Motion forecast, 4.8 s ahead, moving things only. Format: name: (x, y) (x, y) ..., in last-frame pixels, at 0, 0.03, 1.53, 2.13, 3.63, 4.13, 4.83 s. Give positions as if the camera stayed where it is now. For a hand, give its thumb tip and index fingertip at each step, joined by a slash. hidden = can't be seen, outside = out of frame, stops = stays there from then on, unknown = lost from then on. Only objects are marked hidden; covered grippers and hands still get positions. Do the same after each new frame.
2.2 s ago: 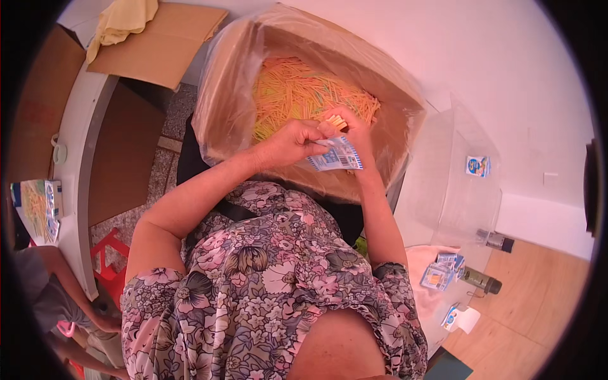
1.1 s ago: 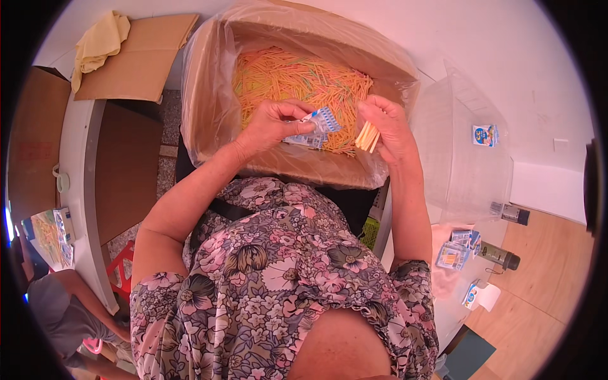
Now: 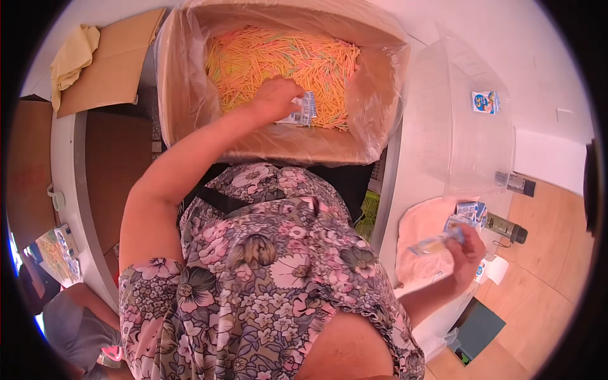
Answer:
blue and white plastic packet: (435, 243) (445, 245) (453, 230) stops
blue and white plastic packet: (296, 108) (296, 108) (274, 130) (267, 125) stops
bunch of yellow sticks: hidden hidden hidden (251, 50) hidden (261, 42) (270, 28)
left hand: (307, 115)/(304, 105) (302, 114)/(302, 101) (260, 134)/(257, 134) (256, 130)/(252, 130) stops
right hand: (447, 239)/(452, 227) (453, 241)/(459, 229) (248, 74)/(245, 72) (242, 59)/(240, 64) (236, 77)/(237, 73) (247, 43)/(251, 49) (256, 26)/(263, 34)

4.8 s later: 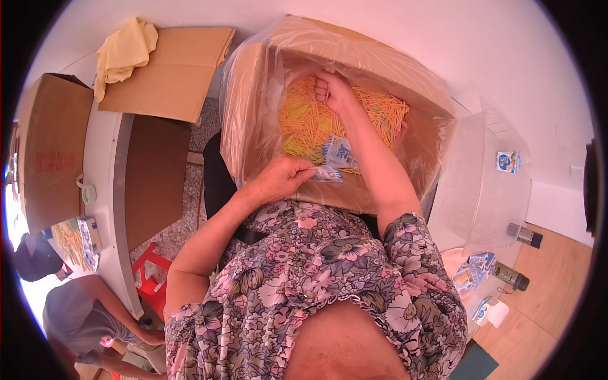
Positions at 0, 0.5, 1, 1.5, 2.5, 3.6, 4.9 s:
blue and white plastic packet: (324, 173) (322, 183) (319, 128) (346, 140) (451, 286) (466, 278) (466, 278)
blue and white plastic packet: hidden hidden hidden hidden (345, 154) (341, 186) (332, 182)
bunch of yellow sticks: (329, 74) (345, 91) (370, 119) (383, 129) hidden hidden hidden
left hand: (313, 173)/(304, 174) (312, 183)/(312, 184) (311, 130)/(319, 131) (337, 146)/(338, 144) (336, 154)/(338, 143) (323, 183)/(322, 179) (321, 187)/(320, 182)
right hand: (315, 69)/(322, 79) (297, 162)/(293, 164) (360, 97)/(362, 111) (368, 110)/(372, 129) (463, 282)/(464, 275) (320, 122)/(322, 121) (303, 76)/(298, 80)

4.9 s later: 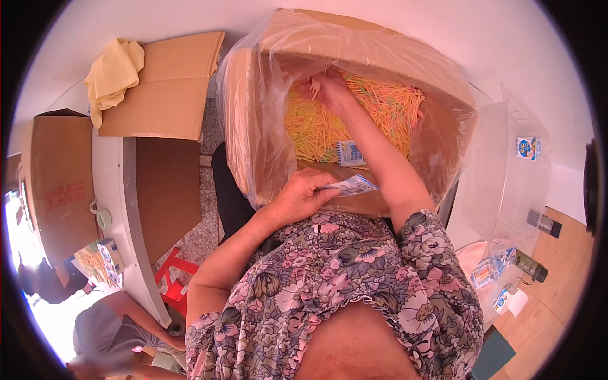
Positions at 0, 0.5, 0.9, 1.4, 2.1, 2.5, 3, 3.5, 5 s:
blue and white plastic packet: (349, 186) (350, 185) (349, 155) (354, 149) (374, 143) (380, 144) (408, 156) (482, 267) (486, 272)
blue and white plastic packet: hidden hidden hidden hidden hidden hidden hidden (371, 159) (340, 155)
bunch of yellow sticks: (314, 86) (329, 80) (342, 130) (398, 140) (428, 146) (423, 148) hidden hidden hidden
left hand: (337, 193)/(336, 187) (337, 191)/(336, 186) (336, 167)/(338, 166) (347, 161)/(351, 155) (364, 156)/(367, 150) (371, 156)/(376, 151) (395, 168)/(401, 163) (369, 154)/(372, 147) (334, 165)/(335, 161)
right hand: (308, 70)/(303, 75) (316, 70)/(318, 75) (338, 107)/(337, 129) (391, 119)/(388, 138) (415, 124)/(416, 146) (403, 132)/(404, 144) (420, 174)/(426, 162) (497, 268)/(504, 266) (333, 73)/(328, 64)

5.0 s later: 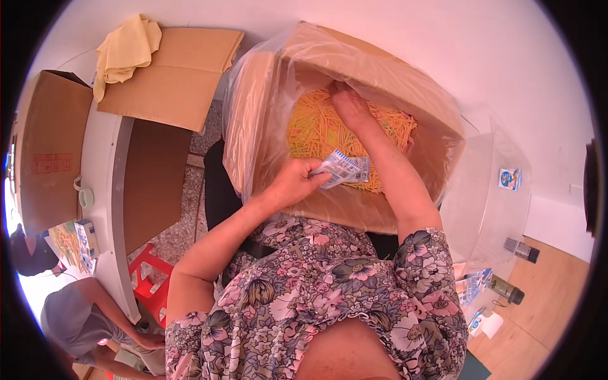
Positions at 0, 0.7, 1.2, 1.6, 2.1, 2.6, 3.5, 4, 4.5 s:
blue and white plastic packet: (333, 168) (334, 165) (331, 162) (335, 163) (333, 161) (341, 180) (369, 160) (373, 171) (385, 174)
bunch of yellow sticks: hidden (344, 118) (341, 100) (347, 99) (347, 97) (349, 136) (422, 181) (406, 169) (411, 179)
left hand: (327, 176)/(328, 173) (324, 171)/(325, 168) (325, 169)/(325, 167) (326, 170)/(325, 167) (324, 168)/(324, 167) (332, 186)/(337, 181) (358, 169)/(359, 164) (363, 175)/(369, 168) (375, 179)/(377, 175)
right hand: (336, 91)/(332, 82) (341, 112)/(339, 119) (339, 85)/(334, 88) (332, 92)/(336, 100) (333, 86)/(335, 92) (350, 106)/(347, 123) (430, 155)/(411, 160) (412, 143)/(383, 144) (414, 163)/(390, 147)

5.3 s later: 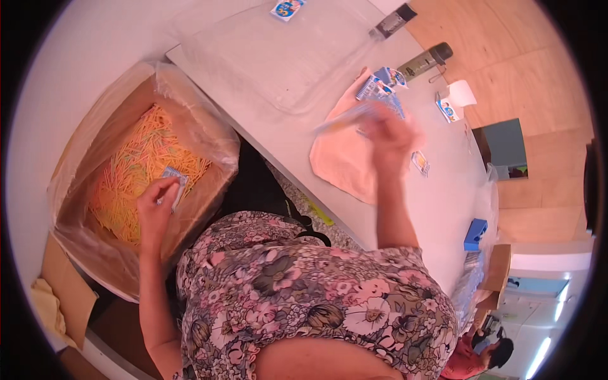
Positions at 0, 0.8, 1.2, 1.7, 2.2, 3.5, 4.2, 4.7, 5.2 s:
blue and white plastic packet: (344, 120) (376, 129) stops
blue and white plastic packet: (173, 187) (180, 179) (179, 180) (179, 174) (146, 179) (150, 198) (125, 199) (139, 185) (151, 176)
bunch of yellow sticks: hidden hidden hidden hidden hidden (120, 170) (143, 152) (166, 135) (139, 148)
left hand: (173, 186)/(174, 177) (178, 188)/(167, 175) (173, 185)/(166, 175) (174, 171)/(172, 168) (145, 191)/(150, 192) (146, 209)/(154, 207) (122, 203)/(127, 195) (136, 193)/(142, 186) (151, 186)/(151, 179)
right hand: (363, 117)/(364, 104) (273, 163)/(262, 155) (213, 173)/(204, 167) (148, 190)/(149, 187) (139, 165)/(141, 163) (103, 161)/(110, 165) (128, 146)/(139, 154) (154, 120)/(161, 136) (117, 135)/(133, 151)

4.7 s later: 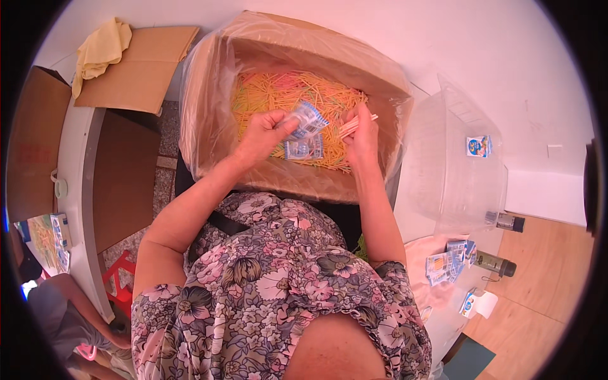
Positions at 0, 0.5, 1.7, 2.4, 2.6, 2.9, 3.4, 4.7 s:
blue and white plastic packet: (305, 122) (319, 131) (324, 136) (326, 134) (325, 136) (328, 133) (330, 136) (436, 252)
bunch of yellow sticks: (355, 124) (359, 118) (364, 136) (365, 128) (356, 128) (353, 123) (351, 127) hidden
left hand: (297, 123)/(303, 124) (312, 135)/(316, 130) (318, 135)/(320, 134) (317, 138)/(323, 133) (321, 139)/(326, 134) (322, 140)/(327, 133) (330, 142)/(335, 146) (343, 179)/(342, 168)
right hand: (360, 106)/(353, 120) (360, 91)/(352, 112) (372, 116)/(345, 113) (375, 105)/(348, 104) (363, 105)/(339, 106) (350, 105)/(330, 102) (368, 138)/(371, 109) (372, 212)/(373, 204)

